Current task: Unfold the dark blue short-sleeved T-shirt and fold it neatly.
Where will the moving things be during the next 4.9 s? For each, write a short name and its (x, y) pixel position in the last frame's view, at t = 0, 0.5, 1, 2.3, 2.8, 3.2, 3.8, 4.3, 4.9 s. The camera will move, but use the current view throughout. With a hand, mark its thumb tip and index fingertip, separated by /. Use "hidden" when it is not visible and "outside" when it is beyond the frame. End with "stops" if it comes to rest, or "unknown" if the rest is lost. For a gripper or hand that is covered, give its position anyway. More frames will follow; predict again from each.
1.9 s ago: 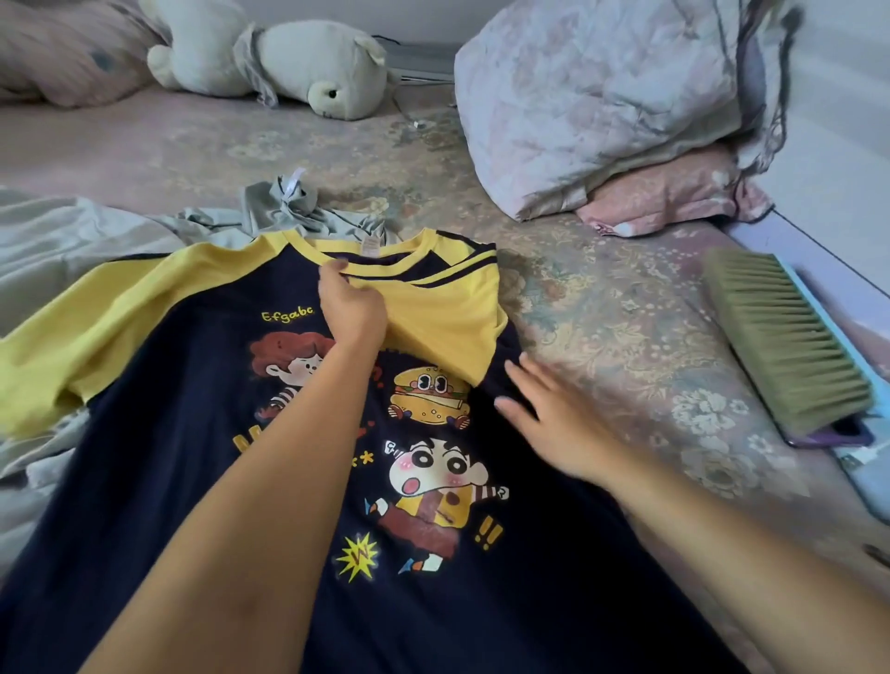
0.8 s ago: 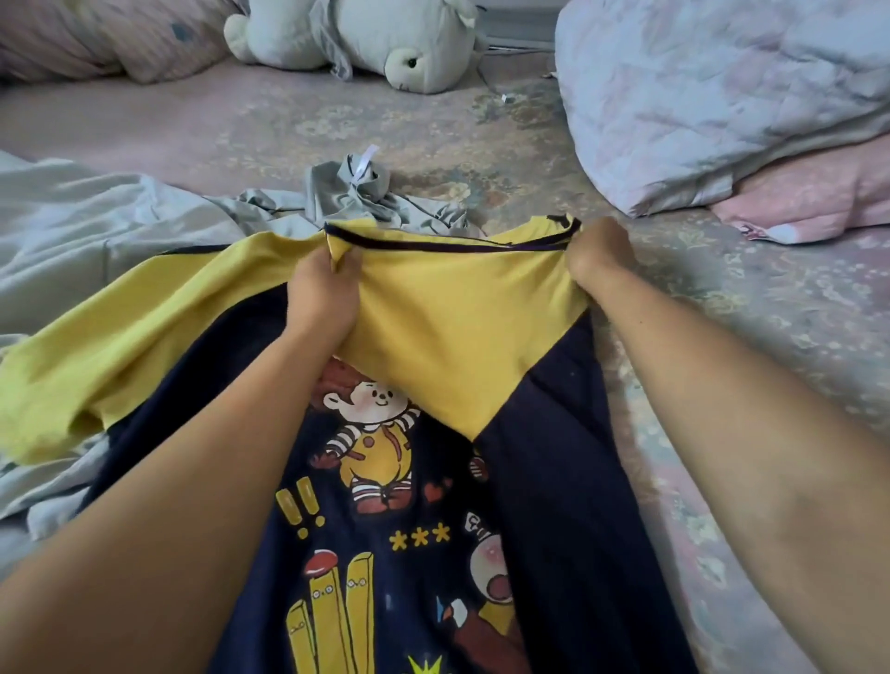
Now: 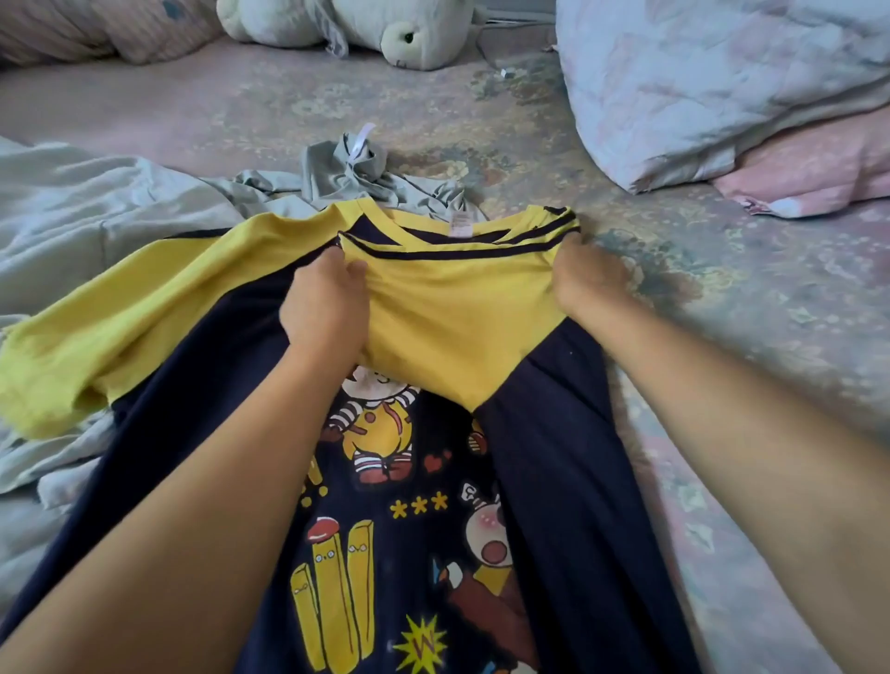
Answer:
navy and yellow T-shirt: (396, 556) (399, 595) outside outside outside outside outside outside outside
left hand: (347, 262)/(340, 288) (498, 378)/(495, 327) outside outside outside outside outside unknown
right hand: (582, 248)/(587, 247) (544, 457)/(564, 398) outside outside outside outside outside outside outside

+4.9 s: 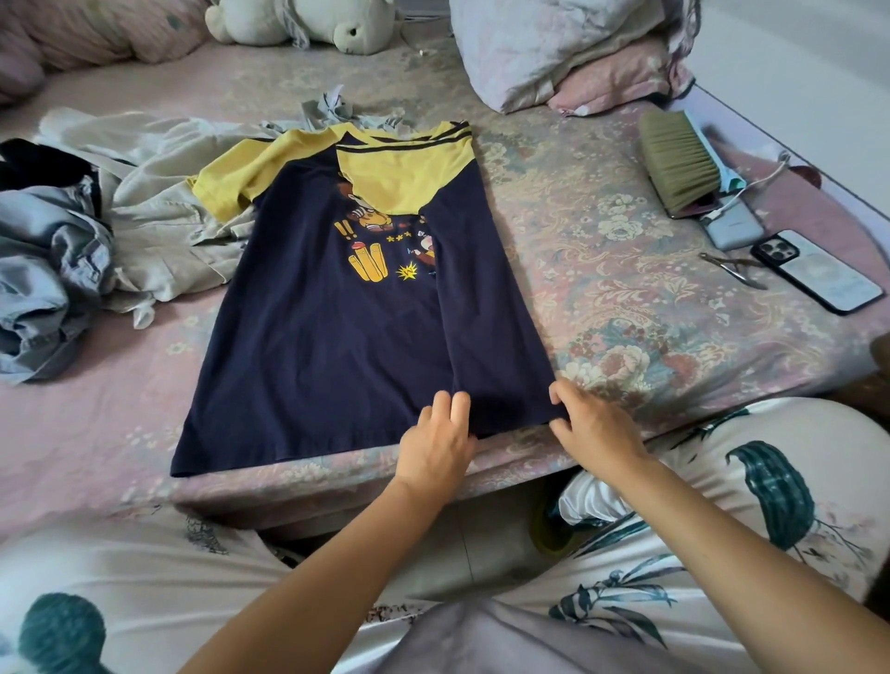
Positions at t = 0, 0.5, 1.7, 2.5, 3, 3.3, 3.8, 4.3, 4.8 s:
navy and yellow T-shirt: (373, 288) (371, 289) (386, 302) (377, 308) (375, 308) (373, 287) (388, 278) (385, 267) (388, 274)
left hand: (456, 460)/(460, 416) (407, 461)/(435, 433) (461, 395)/(457, 364) (225, 411)/(222, 416) (325, 400)/(314, 368) (332, 362)/(319, 327) (219, 182)/(201, 188) (216, 163)/(211, 176) (149, 159)/(132, 186)
right hand: (558, 414)/(557, 395) (559, 420)/(548, 400) (521, 380)/(526, 365) (431, 387)/(442, 363) (401, 389)/(407, 347) (369, 342)/(374, 302) (327, 268)/(337, 254) (339, 278)/(344, 261) (337, 269)/(346, 263)

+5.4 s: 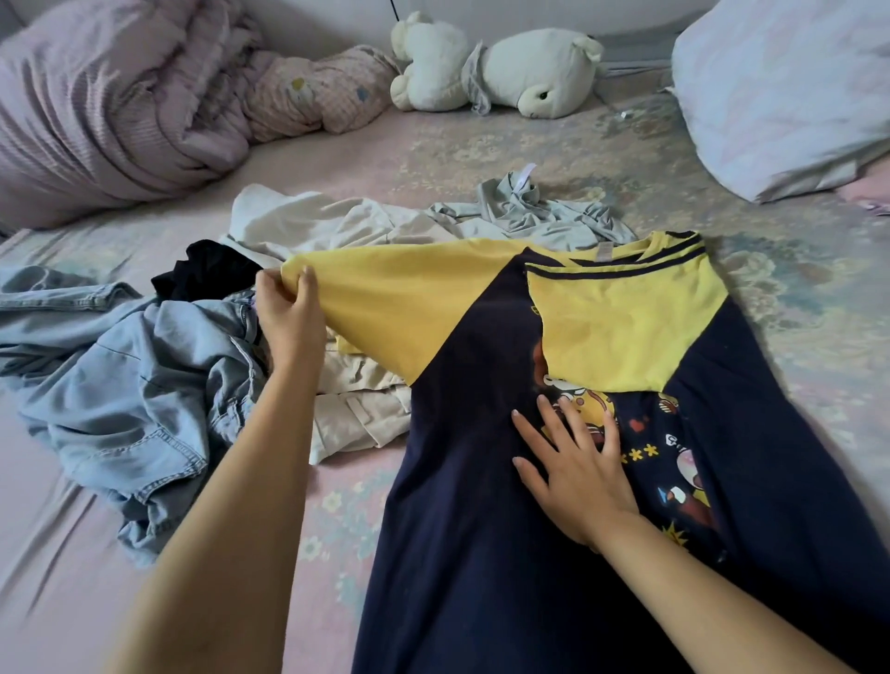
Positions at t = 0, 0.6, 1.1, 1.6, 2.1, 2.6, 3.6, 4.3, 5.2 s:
navy and yellow T-shirt: (591, 452) (591, 455) (589, 453) (602, 455) (650, 466) (617, 459) (626, 456) (632, 447) (658, 505)
left hand: (304, 270)/(298, 284) (331, 296)/(323, 315) (342, 320)/(324, 326) (396, 247)/(388, 242) (657, 285)/(644, 278) (507, 263)/(508, 253) (529, 240)/(522, 250) (521, 255)/(516, 265) (588, 471)/(566, 418)
right hand: (522, 455)/(527, 421) (522, 457)/(525, 420) (522, 458)/(528, 423) (524, 447)/(524, 403) (671, 351)/(661, 351) (612, 266)/(648, 270) (658, 254)/(672, 275) (672, 358)/(692, 358) (636, 397)/(639, 354)

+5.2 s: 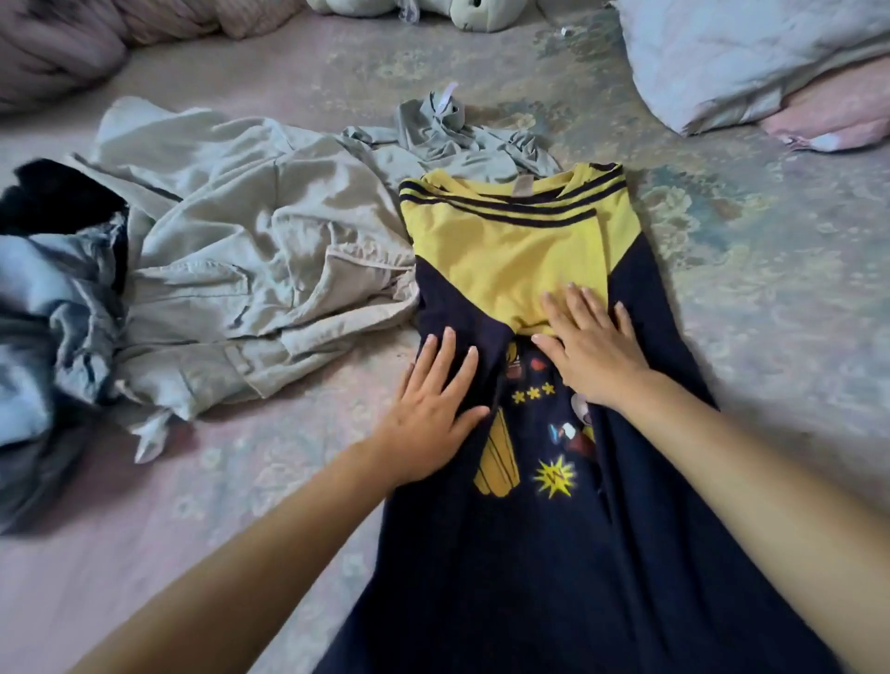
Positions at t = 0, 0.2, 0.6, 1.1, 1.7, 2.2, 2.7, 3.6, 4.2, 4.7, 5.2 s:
navy and yellow T-shirt: (542, 445) (556, 495) (573, 583) (577, 565) (597, 610) outside outside outside (587, 527) (582, 481) (554, 431)
left hand: (478, 415)/(467, 362) (452, 538)/(434, 478) outside outside outside outside outside outside (400, 416)/(390, 400) (412, 337)/(425, 326) (422, 288)/(413, 275)
right hand: (538, 338)/(546, 295) (533, 452)/(539, 391) outside/(530, 594) outside outside outside outside unknown

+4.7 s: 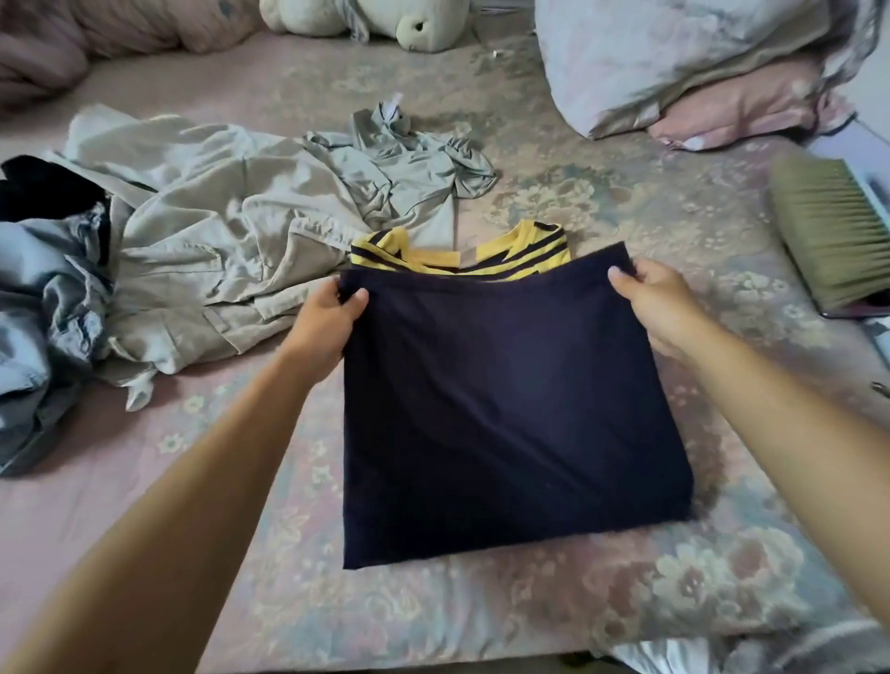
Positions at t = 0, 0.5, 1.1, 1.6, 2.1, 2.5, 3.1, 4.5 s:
navy and yellow T-shirt: (503, 396) (488, 372) (511, 133) outside hidden outside (575, 87) (534, 404)
left hand: (365, 291)/(375, 282) (374, 259)/(367, 249) outside unknown
right hand: (606, 269)/(598, 275) (546, 243)/(547, 238) outside unknown

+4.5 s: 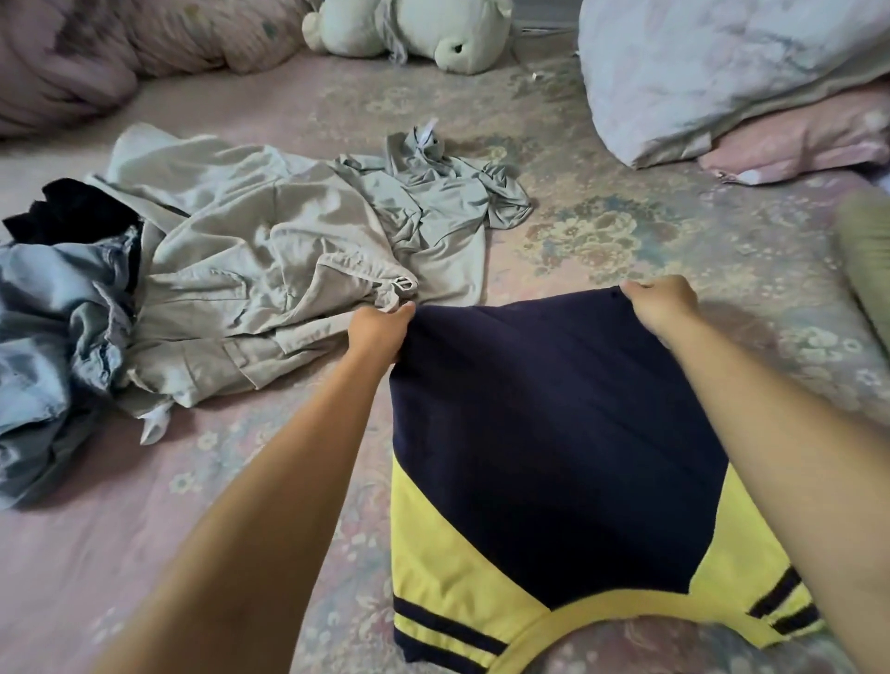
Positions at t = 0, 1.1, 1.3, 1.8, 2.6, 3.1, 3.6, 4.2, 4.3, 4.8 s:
navy and yellow T-shirt: (563, 459) (561, 452) (556, 447) (539, 445) (544, 454) (557, 588) (528, 505) (526, 488) stops
left hand: (414, 305)/(405, 328) (383, 386)/(389, 422) (390, 408)/(396, 435) (403, 418)/(381, 408) (425, 596)/(468, 556) outside (365, 477)/(366, 503) (366, 462)/(339, 451) (387, 464)/(352, 418) (475, 513)/(434, 443)
right hand: (623, 283)/(634, 300) (666, 340)/(688, 374) (687, 360)/(691, 367) (667, 384)/(675, 361) (744, 594)/(696, 509) outside (670, 453)/(662, 457) (679, 446)/(689, 459) (658, 443)/(686, 419) (591, 479)/(604, 421)

